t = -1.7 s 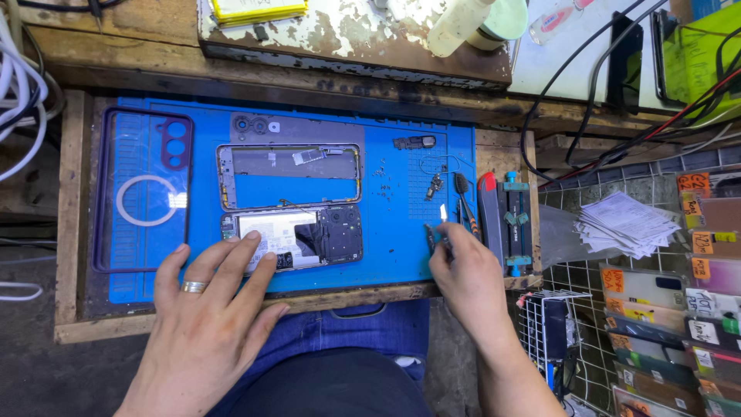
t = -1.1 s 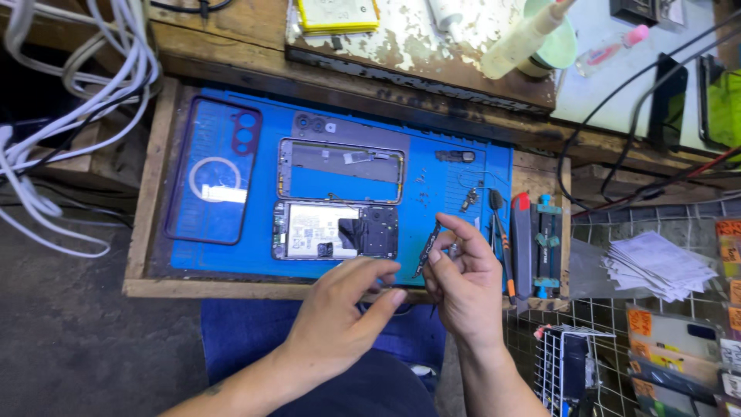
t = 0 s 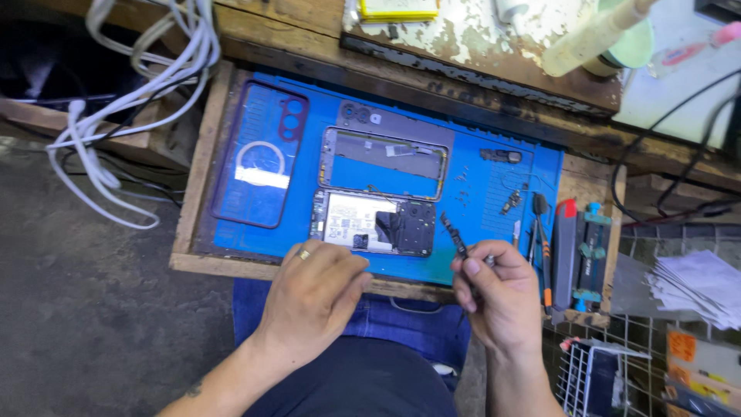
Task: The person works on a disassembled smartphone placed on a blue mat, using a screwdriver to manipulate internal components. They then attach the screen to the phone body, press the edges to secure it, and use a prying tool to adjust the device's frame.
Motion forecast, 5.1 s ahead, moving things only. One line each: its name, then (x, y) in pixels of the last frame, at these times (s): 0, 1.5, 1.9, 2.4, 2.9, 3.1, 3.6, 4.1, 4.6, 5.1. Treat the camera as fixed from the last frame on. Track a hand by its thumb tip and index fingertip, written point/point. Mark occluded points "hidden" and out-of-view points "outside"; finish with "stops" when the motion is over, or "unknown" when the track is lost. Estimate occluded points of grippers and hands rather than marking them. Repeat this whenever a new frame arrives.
narrow circuit board: (454, 236) (533, 250) (533, 250) (519, 256) (408, 265) (392, 255) (377, 251) (364, 263) (380, 236) (343, 207)
small silver-capped screwdriver: (490, 263) (559, 284) (558, 283) (545, 288) (435, 297) (454, 283) (419, 234) (409, 231) (422, 207) (357, 173)
left hand: (368, 281)/(362, 268) (495, 279)/(487, 277) (462, 260)/(464, 258) (452, 255)/(453, 245) (413, 281)/(412, 249) (388, 278)/(394, 238) (370, 274)/(361, 227) (354, 258)/(358, 259) (284, 309)/(285, 301) (252, 296)/(254, 270)
right hand: (474, 262)/(474, 257) (544, 279)/(547, 275) (546, 278)/(548, 274) (532, 287)/(533, 283) (415, 298)/(414, 292) (429, 285)/(428, 265) (394, 245)/(393, 229) (389, 242)/(386, 230) (402, 216)/(402, 206) (329, 190)/(329, 182)

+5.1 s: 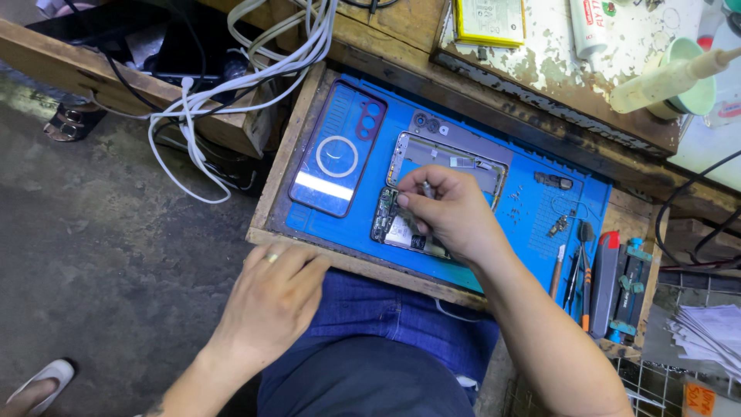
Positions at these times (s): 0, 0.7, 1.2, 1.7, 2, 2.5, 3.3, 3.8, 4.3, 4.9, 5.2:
narrow circuit board: (409, 218) (386, 210) (386, 207) (411, 213) (416, 221) (419, 255) (462, 277) (444, 280) (438, 277) (432, 291) (467, 268)
small silver-capped screwdriver: (428, 189) (415, 183) (421, 180) (471, 212) (481, 230) (476, 279) (508, 312) (497, 295) (490, 292) (478, 328) (500, 321)
left hand: (319, 285)/(326, 261) (344, 258)/(368, 229) (346, 254)/(368, 225) (389, 225)/(390, 206) (399, 232)/(398, 213) (402, 251)/(403, 236) (452, 273)/(457, 262) (433, 267)/(426, 267) (427, 267)/(422, 266) (411, 278)/(423, 267) (443, 276)/(455, 249)
right hand: (399, 200)/(400, 193) (389, 192)/(390, 190) (395, 190)/(396, 186) (438, 209)/(440, 203) (450, 220)/(452, 214) (448, 270)/(449, 254) (482, 296)/(480, 285) (474, 284)/(462, 284) (465, 285)/(456, 284) (450, 317)/(453, 304) (482, 303)/(489, 294)

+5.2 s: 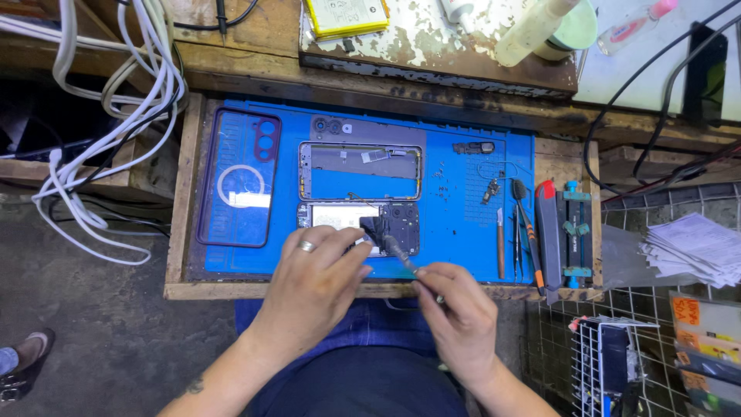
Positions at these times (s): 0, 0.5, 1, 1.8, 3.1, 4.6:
narrow circuit board: (401, 255) (377, 252) (434, 243) (452, 253) stops
black speaker module: (474, 147) (474, 147) (474, 147) (474, 147) (319, 226) (315, 222)
small silver-capped screwdriver: (440, 300) (409, 303) (467, 292) hidden hidden hidden
left hand: (366, 275)/(368, 246) (367, 274)/(361, 240) (333, 256)/(327, 235) (313, 257)/(309, 237) (305, 263)/(295, 242) (292, 269)/(270, 241)
right hand: (420, 286)/(423, 276) (390, 284)/(394, 273) (449, 273)/(455, 263) (497, 242)/(501, 232) (323, 211)/(315, 203) (306, 201)/(300, 197)

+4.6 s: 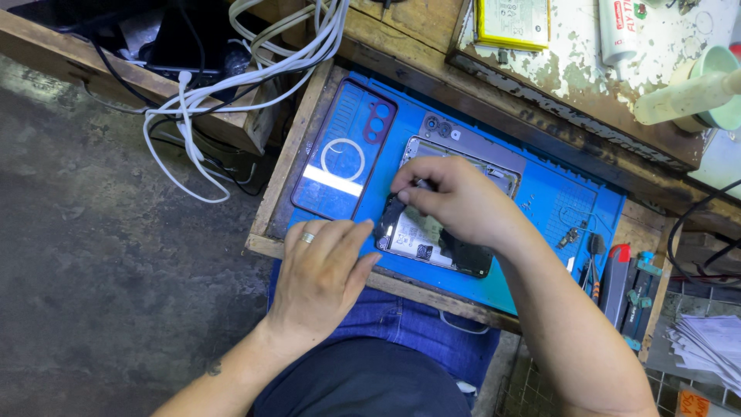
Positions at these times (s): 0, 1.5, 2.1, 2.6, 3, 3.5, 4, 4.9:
narrow circuit board: (521, 294) (521, 294) (521, 294) (521, 294) (521, 294) (524, 299) (444, 300) (408, 238)
black speaker module: (389, 217) (401, 216) (438, 245) (529, 255) (560, 288) stops
small silver-capped screwdriver: hidden (500, 252) (495, 226) (596, 261) (607, 324) hidden hidden (456, 206)
left hand: (374, 259)/(366, 225) (399, 204)/(398, 184) (444, 224)/(447, 193) (372, 263)/(401, 238) (359, 267)/(397, 240) (365, 265)/(398, 236) (438, 312)/(435, 278) (386, 276)/(393, 247)
right hand: (402, 196)/(396, 190) (465, 241)/(460, 229) (453, 222)/(448, 203) (562, 246)/(565, 236) (577, 302)/(581, 297) (519, 313)/(526, 306) (451, 299)/(463, 290) (420, 215)/(418, 211)

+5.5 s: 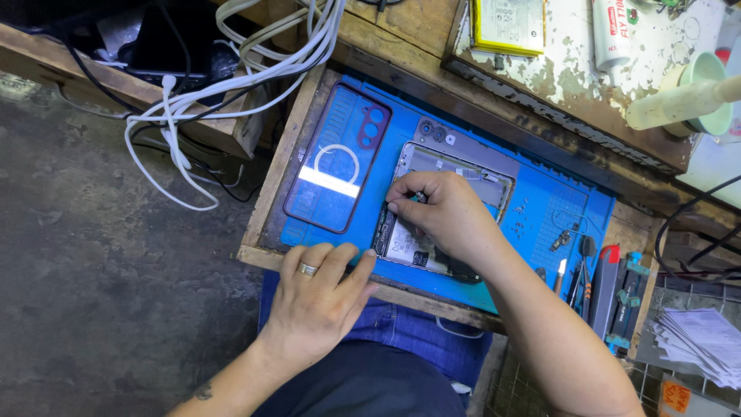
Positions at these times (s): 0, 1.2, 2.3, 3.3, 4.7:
narrow circuit board: (384, 229) (500, 279) (611, 255) hidden (582, 224)
hollow phone frame: (454, 177) (454, 177) (454, 177) (454, 177) (446, 190)
small silver-capped screwdriver: (421, 198) (569, 290) (673, 271) hidden hidden
left hand: (371, 293)/(372, 257) (432, 320)/(447, 273) (397, 302)/(395, 260) (391, 303)/(391, 259) (384, 299)/(382, 256)
right hand: (393, 207)/(390, 204) (538, 276)/(535, 266) (638, 251)/(639, 244) (556, 249)/(553, 231) (478, 178)/(472, 163)

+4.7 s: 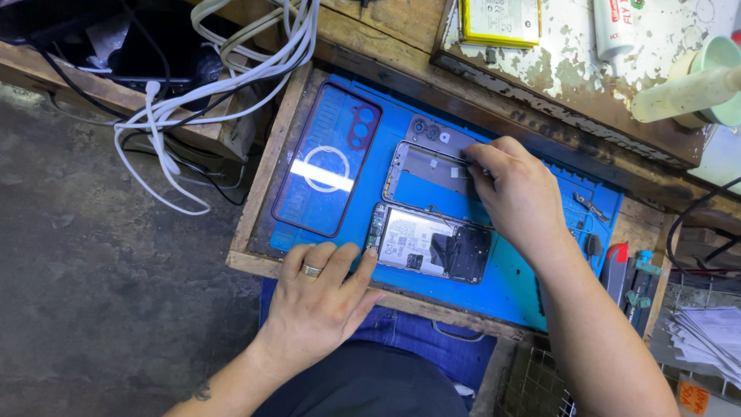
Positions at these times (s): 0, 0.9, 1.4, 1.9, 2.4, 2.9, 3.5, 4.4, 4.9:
hollow phone frame: (440, 184) (444, 194) (444, 196) (441, 197) (430, 244) (434, 253) (436, 262) (436, 264) (430, 263)
opened phone body with battery: (428, 243) (428, 243) (428, 243) (428, 243) (428, 243) (426, 250) (421, 256) (418, 260) (414, 260)
left hand: (376, 299)/(372, 256) (379, 307)/(374, 255) (375, 307)/(367, 258) (368, 306)/(358, 262) (362, 300)/(357, 260) (410, 297)/(424, 243) (412, 296)/(440, 243) (418, 298)/(441, 243) (419, 297)/(441, 242)
right hand: (473, 169)/(467, 154) (490, 194)/(481, 175) (489, 197)/(482, 178) (487, 202)/(479, 183) (485, 252)/(483, 231) (456, 309)/(444, 286) (485, 335)/(497, 317) (481, 331)/(506, 301) (472, 320)/(496, 285)

